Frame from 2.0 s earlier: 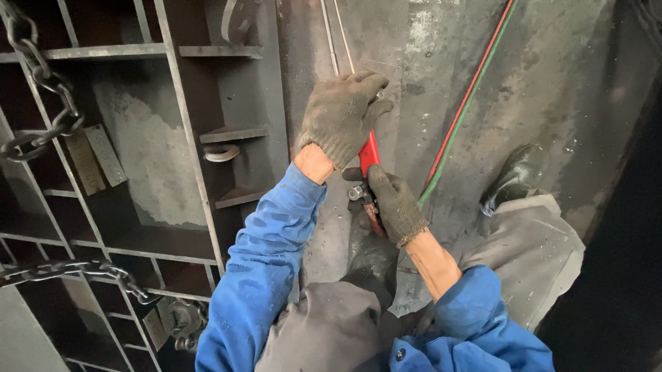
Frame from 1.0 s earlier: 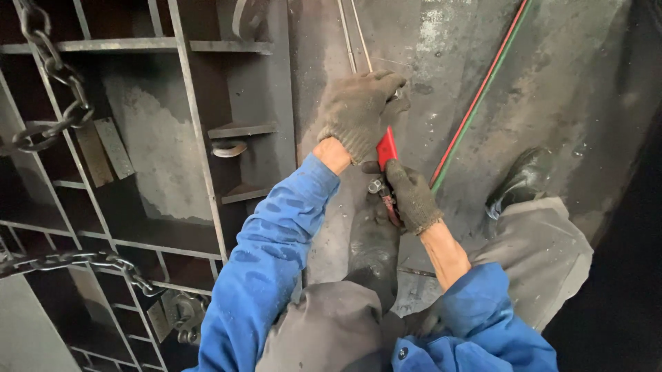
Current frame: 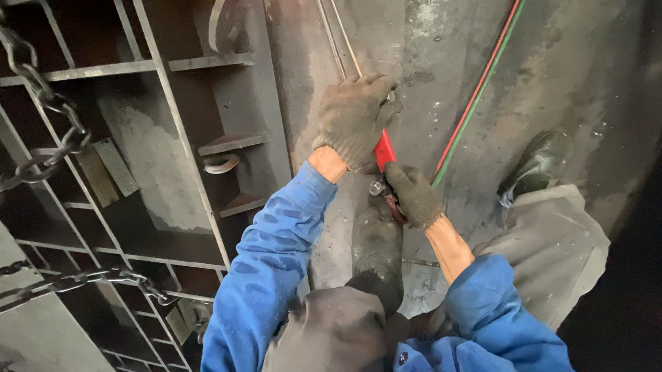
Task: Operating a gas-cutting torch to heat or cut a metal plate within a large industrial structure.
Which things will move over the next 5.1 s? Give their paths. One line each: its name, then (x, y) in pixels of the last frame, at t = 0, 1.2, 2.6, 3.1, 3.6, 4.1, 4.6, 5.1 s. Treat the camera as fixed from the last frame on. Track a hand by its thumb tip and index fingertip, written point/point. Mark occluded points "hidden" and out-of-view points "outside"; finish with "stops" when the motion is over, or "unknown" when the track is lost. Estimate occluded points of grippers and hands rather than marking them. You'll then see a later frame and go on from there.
right hand: (387, 169)/(385, 188) (384, 169)/(378, 185) (380, 164)/(360, 175) stops

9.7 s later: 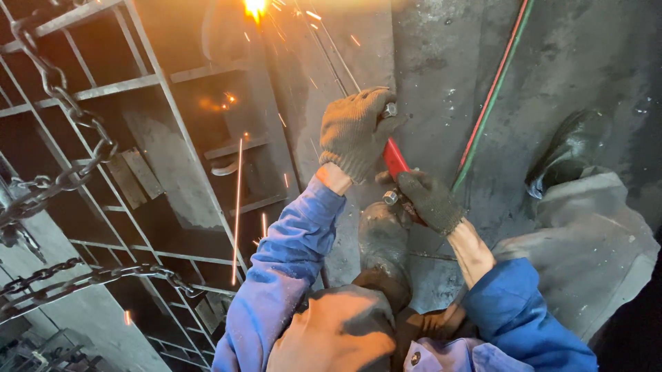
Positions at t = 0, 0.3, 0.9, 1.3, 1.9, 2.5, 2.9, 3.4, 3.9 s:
right hand: (399, 175)/(382, 181) (397, 175)/(381, 181) (396, 175)/(379, 182) (397, 175)/(379, 184) (397, 180)/(382, 186) (399, 182)/(387, 193) stops

